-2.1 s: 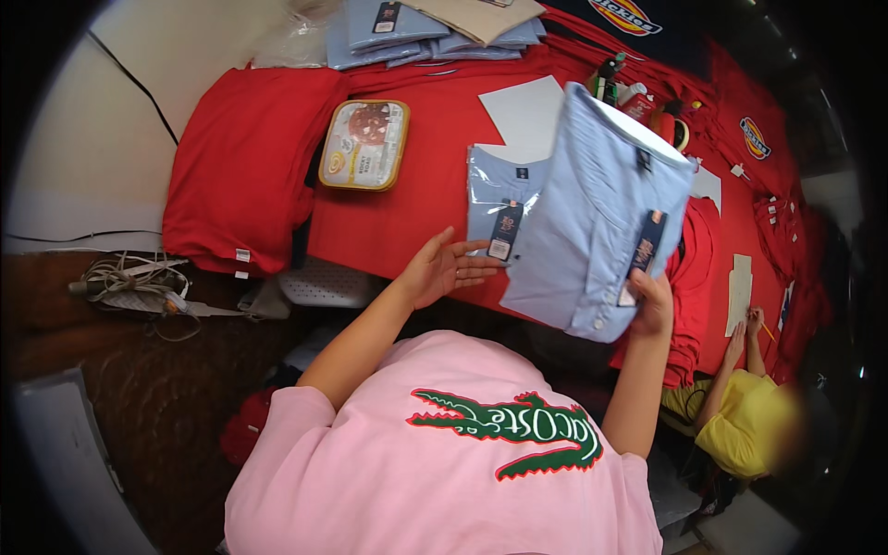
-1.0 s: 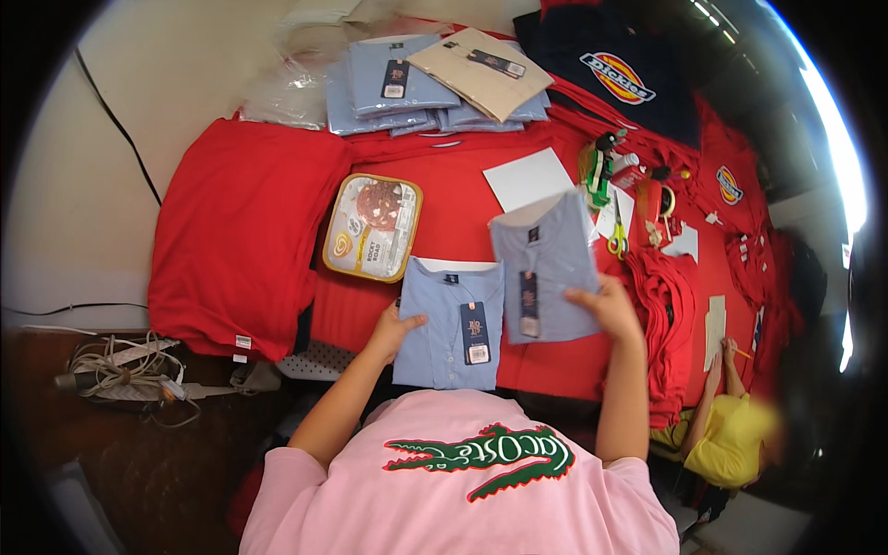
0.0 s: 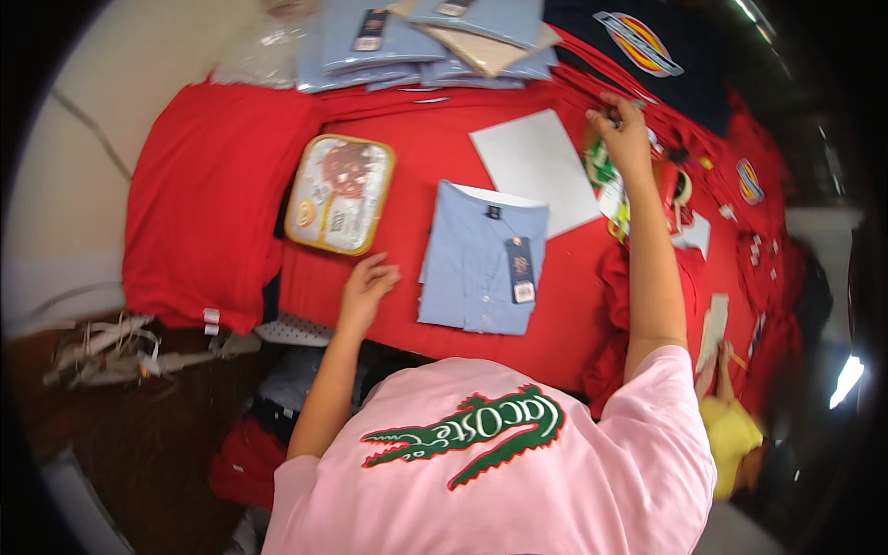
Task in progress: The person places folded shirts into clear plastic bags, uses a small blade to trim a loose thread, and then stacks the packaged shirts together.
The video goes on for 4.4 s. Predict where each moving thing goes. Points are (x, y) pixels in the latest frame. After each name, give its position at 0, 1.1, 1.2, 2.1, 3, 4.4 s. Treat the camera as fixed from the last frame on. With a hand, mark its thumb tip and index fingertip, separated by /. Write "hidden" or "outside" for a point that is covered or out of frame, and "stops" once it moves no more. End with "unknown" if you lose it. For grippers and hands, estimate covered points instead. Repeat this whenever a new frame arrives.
clear plastic bag: (264, 53) (264, 53) (264, 53) (228, 12) (488, 343) outside
left hand: (391, 274)/(385, 255) (361, 208)/(366, 194) (315, 132)/(316, 122) (189, 26)/(192, 17) (428, 390)/(416, 303) (218, 27)/(218, 30)
right hand: (589, 115)/(603, 99) (542, 331)/(552, 315) (559, 325)/(567, 310) (563, 257)/(572, 240) (523, 298)/(511, 290) outside

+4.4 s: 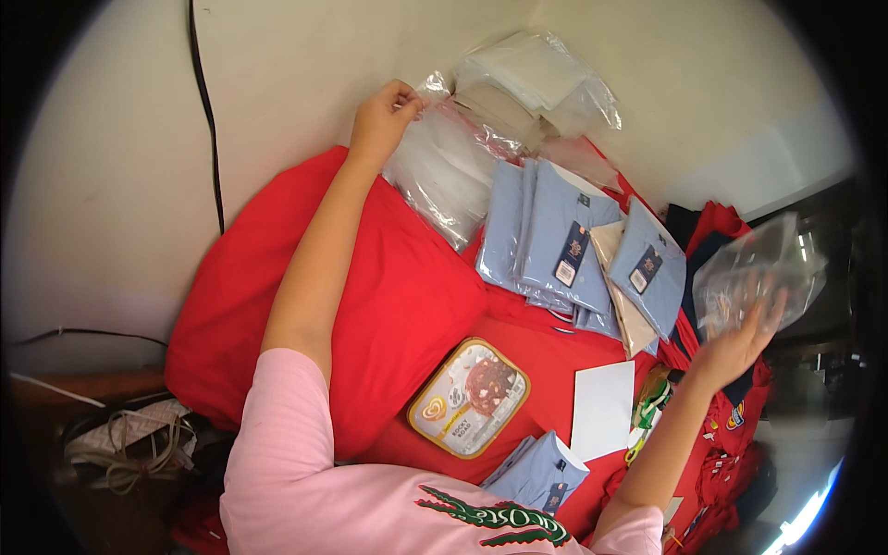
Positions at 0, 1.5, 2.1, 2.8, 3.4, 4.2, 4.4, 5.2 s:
folded light blue shirt with tag: (538, 476) (538, 476) (538, 476) (538, 476) (528, 486) (519, 486) (505, 505) (515, 537)
clear plastic bag: (759, 277) (594, 515) outside outside (452, 509) (454, 515) (446, 532) (455, 532)
left hand: (423, 101)/(418, 102) outside/(635, 519) outside outside (540, 507)/(556, 495) (544, 468)/(561, 445) (528, 485)/(542, 461) (449, 537)/(446, 533)
right hand: (760, 302)/(778, 285) outside/(624, 551) outside outside (505, 539)/(496, 533) (505, 539)/(504, 536) (494, 552)/(496, 551) (516, 547)/(516, 545)

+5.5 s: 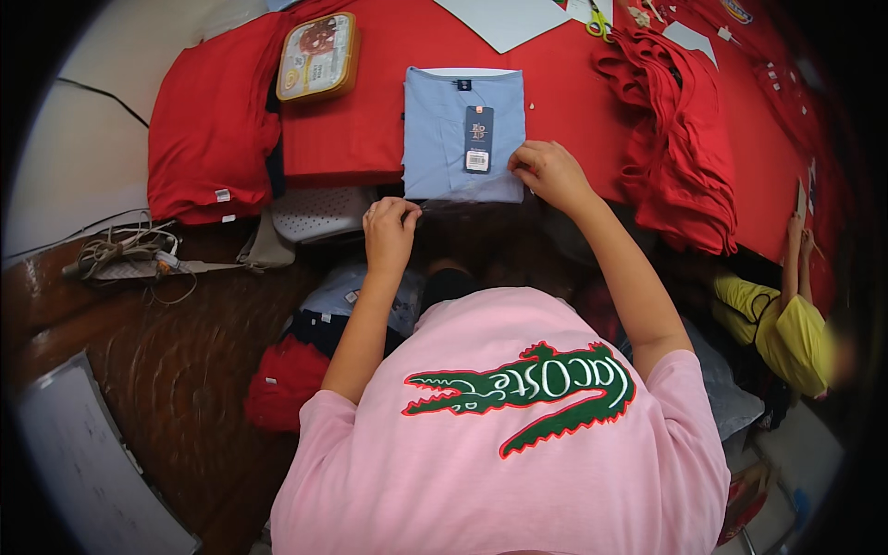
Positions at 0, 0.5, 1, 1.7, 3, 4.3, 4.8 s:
folded light blue shirt with tag: (463, 136) (463, 136) (463, 136) (458, 117) (457, 122) (473, 82) (473, 82)
clear plastic bag: (469, 229) (458, 217) (460, 208) (458, 194) (459, 150) (472, 89) (472, 89)
left hand: (416, 210)/(414, 211) (399, 176)/(397, 177) (411, 163)/(406, 156) (411, 145)/(407, 142) (408, 119)/(406, 116) (398, 169)/(397, 160) (486, 89)/(490, 60)
right hand: (521, 172)/(518, 167) (512, 172)/(510, 167) (518, 167)/(517, 159) (490, 98)/(499, 69) (517, 122)/(523, 117) (555, 174)/(550, 164) (490, 95)/(491, 60)

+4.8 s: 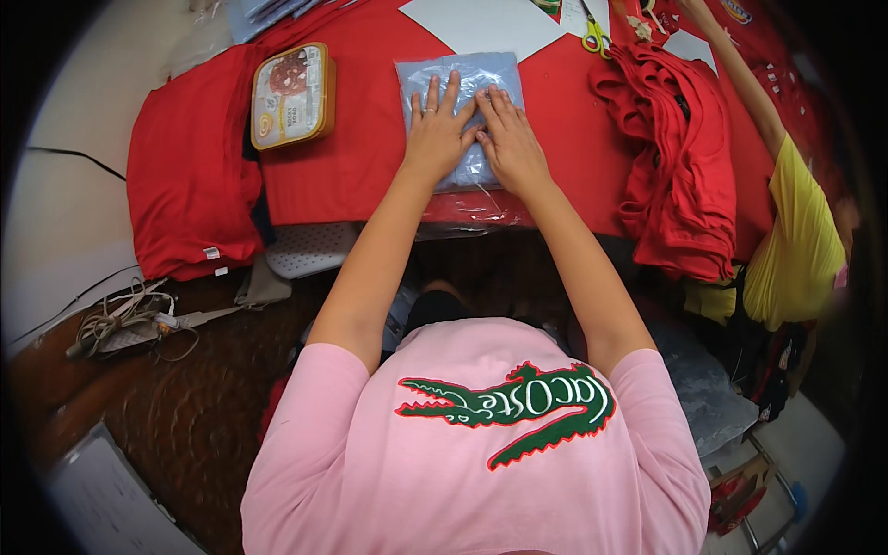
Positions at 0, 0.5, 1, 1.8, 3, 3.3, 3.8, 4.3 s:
folded light blue shirt with tag: (461, 119) (461, 119) (461, 119) (452, 163) (452, 144) (448, 130) (440, 136) (426, 150)
clear plastic bag: (463, 139) (463, 139) (472, 144) (458, 143) (460, 112) (461, 96) (447, 114) (433, 136)
stack of red shirts: (673, 160) (673, 160) (673, 160) (673, 160) (673, 160) (673, 160) (688, 155) (699, 152)
left hand: (479, 124)/(482, 91) (487, 136)/(490, 100) (413, 217)/(436, 194) (439, 54)/(442, 58) (472, 107)/(465, 100) (470, 95)/(464, 106) (454, 95)/(446, 109) (444, 131)/(432, 118)
right hand: (484, 133)/(484, 94) (486, 149)/(492, 109) (521, 225)/(502, 200) (539, 93)/(531, 96) (571, 17)/outside (576, 151)/(601, 128) (672, 163)/(665, 160) (650, 120)/(665, 111)

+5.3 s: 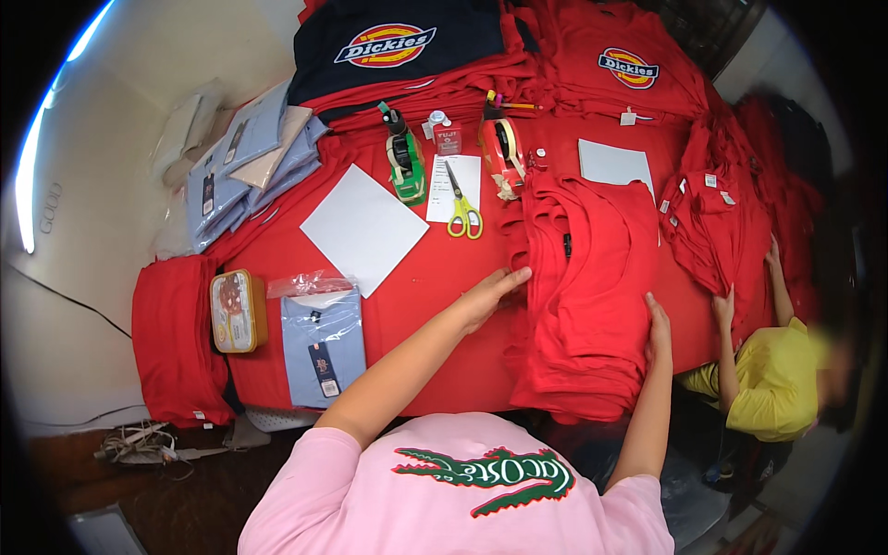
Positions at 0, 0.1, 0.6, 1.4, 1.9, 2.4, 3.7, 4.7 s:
stack of red shirts: (583, 296) (582, 296) (586, 308) (732, 429) (683, 343) (555, 295) stops
ice cream tub lid: (233, 311) (233, 311) (233, 311) (233, 311) (233, 311) (233, 311) (211, 297) (236, 306)
left hand: (527, 268)/(530, 271) (530, 262)/(541, 270) (590, 309)/(583, 303) (717, 482)/(728, 461) (696, 392)/(668, 397) (380, 324)/(372, 305) (201, 327)/(206, 330) (313, 288)/(316, 270)

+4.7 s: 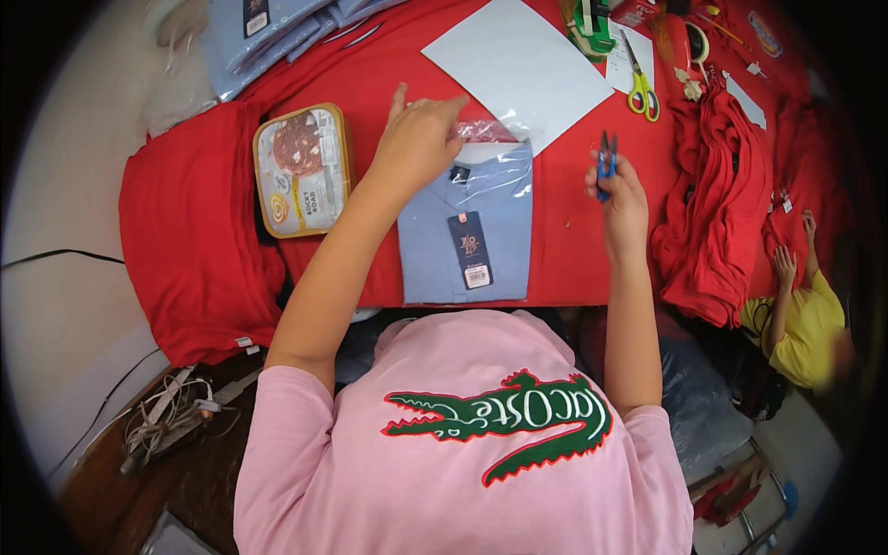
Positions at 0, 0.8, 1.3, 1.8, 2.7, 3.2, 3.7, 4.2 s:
blue thread snips: (606, 166) (496, 152) (499, 152) (492, 158) (500, 156) (486, 156) (472, 160) (462, 163)
left hand: (456, 137)/(460, 111) (466, 169)/(466, 162) (467, 160)/(465, 150) (465, 156)/(465, 148) (462, 155)/(466, 144) (441, 164)/(450, 148) (438, 161)/(446, 150) (432, 161)/(440, 150)
right hand: (604, 173)/(593, 152) (510, 161)/(506, 160) (497, 159)/(501, 149) (489, 166)/(489, 153) (491, 163)/(490, 148) (475, 164)/(479, 150) (467, 167)/(466, 154) (458, 166)/(457, 155)

